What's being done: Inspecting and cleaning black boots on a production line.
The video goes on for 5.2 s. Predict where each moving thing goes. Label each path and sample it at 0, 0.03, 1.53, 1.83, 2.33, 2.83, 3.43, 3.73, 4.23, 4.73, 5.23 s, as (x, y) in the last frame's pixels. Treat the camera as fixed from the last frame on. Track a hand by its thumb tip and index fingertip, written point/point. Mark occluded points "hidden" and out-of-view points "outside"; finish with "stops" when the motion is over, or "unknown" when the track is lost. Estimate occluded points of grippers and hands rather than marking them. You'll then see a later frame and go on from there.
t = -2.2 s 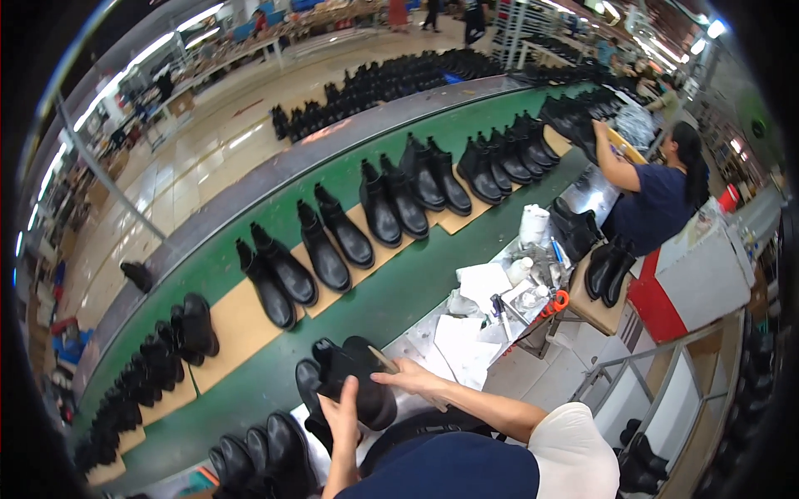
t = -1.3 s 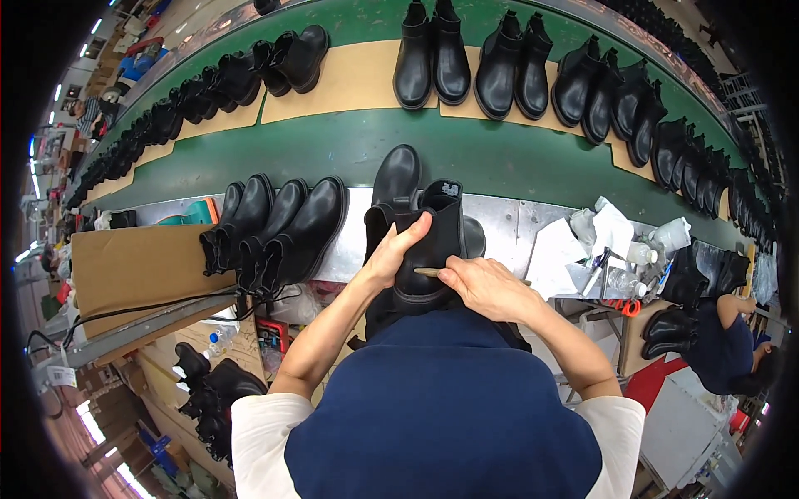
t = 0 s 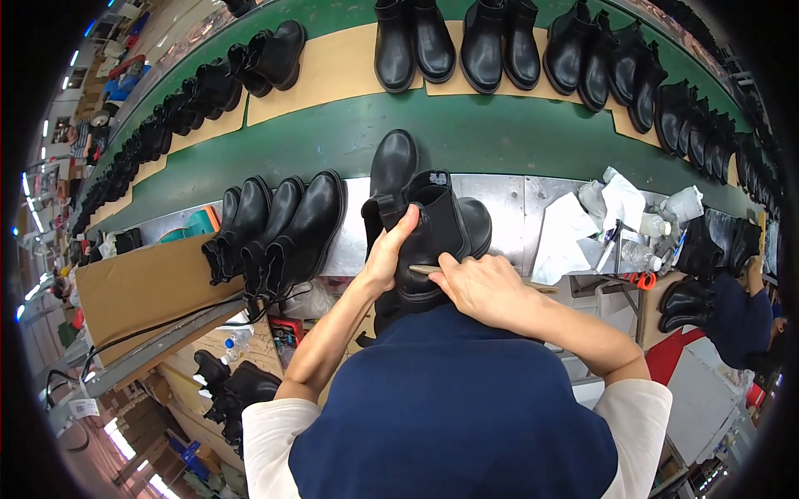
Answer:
black ankle boot: (437, 240) (437, 240) (433, 240) (431, 240) (461, 194) (437, 194) (332, 66) (336, 32) (321, 37) stops
black ankle boot: (390, 185) (390, 185) (390, 185) (390, 185) (390, 185) (391, 179) (291, 60) (307, 32) (290, 47) stops
black ankle boot: (395, 45) (395, 45) (395, 45) (395, 45) (395, 45) (395, 45) (395, 45) (395, 45) (374, 61) (477, 195) (484, 194)
black ankle boot: (432, 37) (432, 37) (432, 37) (432, 37) (432, 37) (432, 37) (432, 37) (432, 37) (409, 45) (414, 186) (443, 199)
wooden stick tool: (472, 277) (474, 279) (472, 278) (466, 279) (516, 204) (495, 212) (558, 209) stops
left hand: (409, 207)/(434, 210) (409, 209)/(434, 211) (396, 209)/(425, 211) (392, 210)/(425, 213) (455, 253)/(450, 229) (412, 224)/(396, 217) (300, 75)/(289, 80) (303, 27)/(288, 31) (376, 23)/(369, 23) (442, 229)/(445, 226) (383, 179)/(410, 192)
right hand: (439, 280)/(462, 277) (441, 282)/(463, 279) (440, 279)/(461, 275) (432, 277)/(454, 278) (493, 190)/(493, 184) (475, 199)/(484, 183) (542, 225)/(562, 203) (543, 226)/(565, 204) (546, 221)/(570, 198) (477, 158)/(498, 138) (492, 186)/(475, 194)

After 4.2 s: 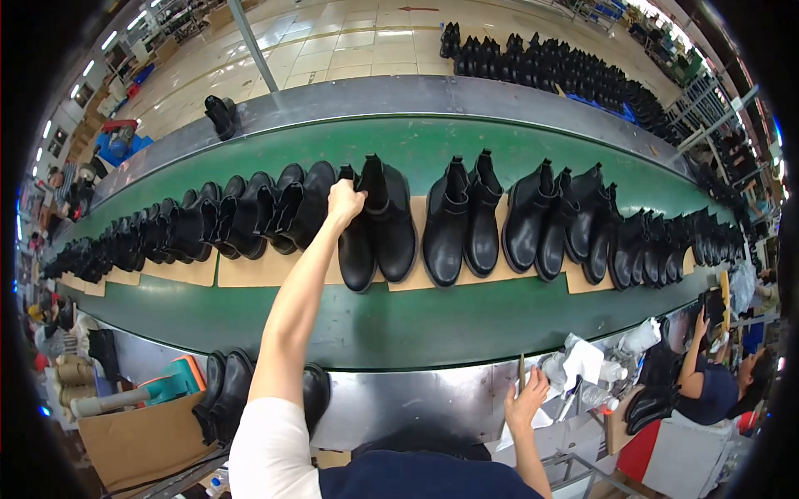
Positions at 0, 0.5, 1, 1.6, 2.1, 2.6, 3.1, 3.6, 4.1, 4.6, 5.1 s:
black ankle boot: (356, 237) (454, 381) (458, 369) (438, 370) (483, 374) (483, 368) (472, 353) (464, 328) (458, 377) (476, 376) (499, 413)
black ankle boot: (391, 222) (400, 383) (422, 382) (394, 364) (408, 400) (399, 378) (416, 385) (418, 356) (389, 396) (379, 406) (393, 487)
left hand: (360, 196)/(353, 193) (429, 426)/(431, 423) (370, 375)/(392, 377) (376, 360)/(414, 361) (380, 378)/(415, 395) (387, 371)/(401, 359) (387, 384)/(407, 350) (385, 361)/(412, 358) (404, 371)/(363, 341) (387, 362)/(365, 326) (349, 415)/(411, 392)
right hand: (514, 386)/(536, 365) (454, 353)/(472, 324) (467, 370)/(451, 372) (507, 360)/(469, 356) (508, 378)/(483, 375) (508, 360)/(484, 352) (503, 363)/(481, 352) (492, 354)/(473, 350) (450, 370)/(478, 343) (469, 359)/(471, 340) (533, 369)/(475, 375)

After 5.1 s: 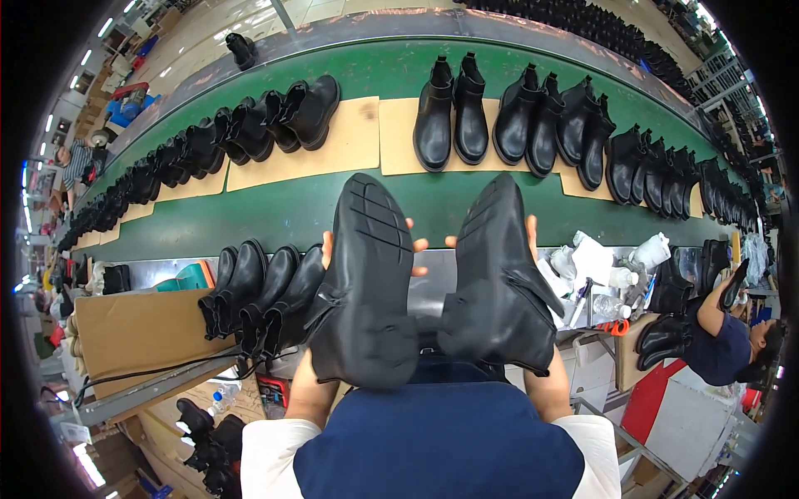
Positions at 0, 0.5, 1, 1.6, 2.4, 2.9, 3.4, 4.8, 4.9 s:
black ankle boot: (499, 281) (453, 267) (473, 203) (437, 280) (429, 306) (431, 307) (431, 309) (433, 291) (438, 263)
black ankle boot: (366, 284) (407, 265) (399, 211) (397, 287) stops
wooden stick tool: (531, 277) (531, 277) (531, 277) (531, 277) (472, 339) (475, 336) (468, 337) (497, 311) (505, 298)
left hand: (336, 238)/(403, 227) (373, 277)/(397, 268) (371, 234)/(373, 225) (419, 270)/(401, 252) (422, 278)/(420, 293) (418, 279)/(426, 281) (416, 280)/(425, 283) (429, 285)/(426, 294) (443, 305)/(434, 302)
right hand: (530, 222)/(471, 227) (472, 270)/(450, 266) (498, 213)/(483, 203) (464, 282)/(442, 284) (452, 338)/(457, 334) (445, 331)/(456, 336) (440, 332)/(454, 338) (467, 305)/(472, 308) (483, 287)/(483, 293)

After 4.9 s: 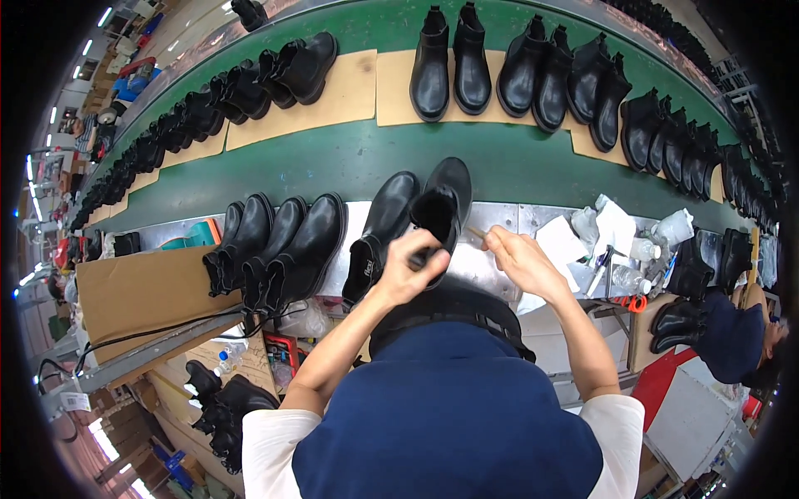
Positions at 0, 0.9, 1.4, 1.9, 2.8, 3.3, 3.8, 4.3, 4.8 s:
black ankle boot: (442, 215) (422, 220) (369, 62) (360, 63) stops
black ankle boot: (380, 231) (389, 191) (341, 65) (329, 71) stops
black ankle boot: (429, 69) (429, 69) (429, 69) (426, 82) (465, 210) (479, 194) (452, 200) (481, 213) (481, 213)
black ankle boot: (471, 62) (471, 62) (471, 62) (459, 69) (413, 227) (450, 230) (417, 172) (439, 214) (440, 211)
wooden stick tool: (512, 254) (534, 243) (530, 246) (531, 251) (541, 242) stops
white cloth: (559, 249) (559, 249) (559, 249) (559, 249) (559, 249) (559, 249) (559, 249) (551, 263) (573, 270)
left hand: (445, 259)/(435, 256) (380, 233)/(377, 224) (341, 59)/(329, 68) (439, 39)/(425, 43) (377, 224)/(380, 226) (382, 202)/(410, 215) (390, 195)/(433, 192) (426, 232)/(401, 201) (430, 237)/(390, 192)
right hand: (489, 242)/(489, 249) (528, 249)/(542, 231) (527, 256)/(542, 235) (523, 272)/(548, 251) (482, 209)/(494, 211) (494, 209)/(464, 218) (514, 187)/(489, 184) (545, 238)/(562, 226) (582, 252)/(587, 253)

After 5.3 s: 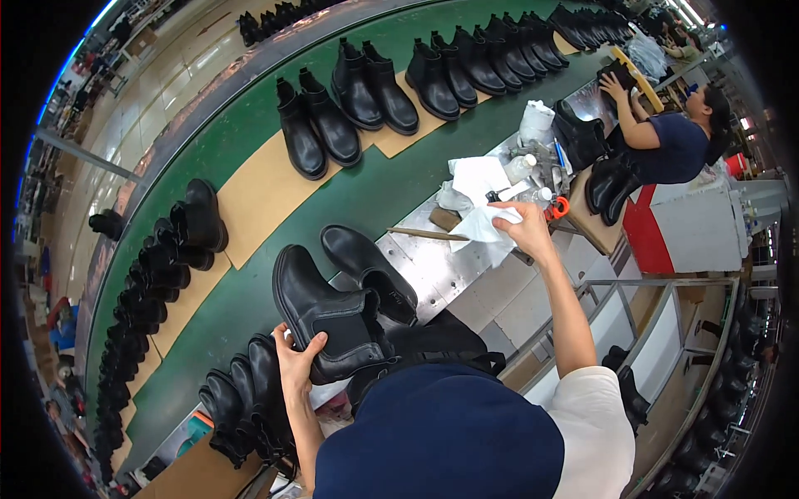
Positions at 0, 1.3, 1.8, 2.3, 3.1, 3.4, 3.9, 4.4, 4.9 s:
black ankle boot: (327, 318) (334, 347) (332, 354) (312, 376) (316, 374) (318, 367) (315, 363) (312, 358) (312, 356)
white cloth: (486, 231) (506, 250) (532, 221) (333, 357) (335, 354) (336, 348) (329, 346) stops
clear plastic bottle: (534, 200) (537, 213) (553, 188) (538, 204) stops
left hand: (324, 336)/(295, 322) (331, 370)/(293, 330) (337, 377)/(283, 336) (338, 404)/(276, 351) (338, 400)/(283, 344) (339, 395)/(284, 338) stops
right hand: (502, 224)/(497, 209) (529, 232)/(531, 218) (543, 187)/(547, 175) (339, 352)/(305, 348) (334, 350)/(309, 344) (336, 346)/(312, 342) (333, 343)/(313, 337) (329, 340)/(314, 337) (330, 347)/(315, 338)

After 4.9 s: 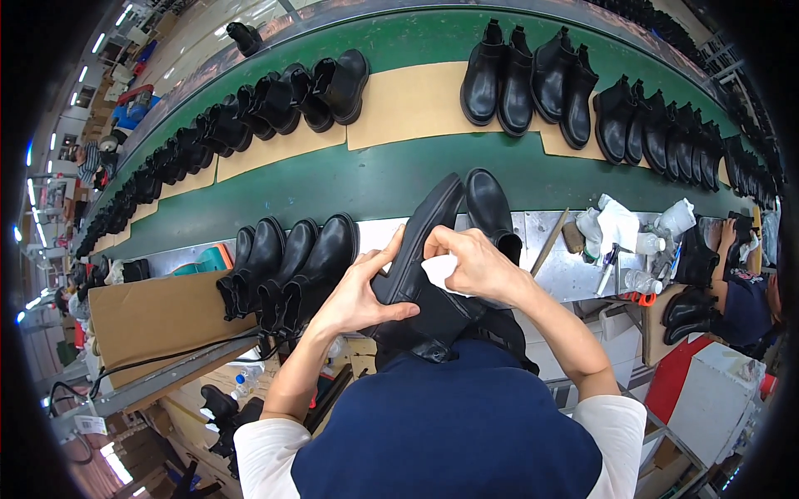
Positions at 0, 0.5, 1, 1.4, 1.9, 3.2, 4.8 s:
black ankle boot: (422, 269) (426, 269) (427, 268) (428, 269) (435, 262) (421, 257) (396, 236)
white cloth: (443, 271) (440, 269) (440, 273) (443, 274) (473, 255) (456, 253) (537, 247)
left hand: (415, 315)/(403, 229) (417, 316)/(408, 228) (419, 318)/(409, 230) (420, 317)/(410, 230) (417, 311)/(409, 227) (397, 291)/(399, 221) (378, 256)/(354, 198)
right hand: (440, 272)/(436, 255) (442, 270)/(437, 250) (442, 275)/(437, 253) (441, 278)/(437, 255) (436, 275)/(430, 247) (420, 261)/(418, 247) (571, 213)/(563, 207)

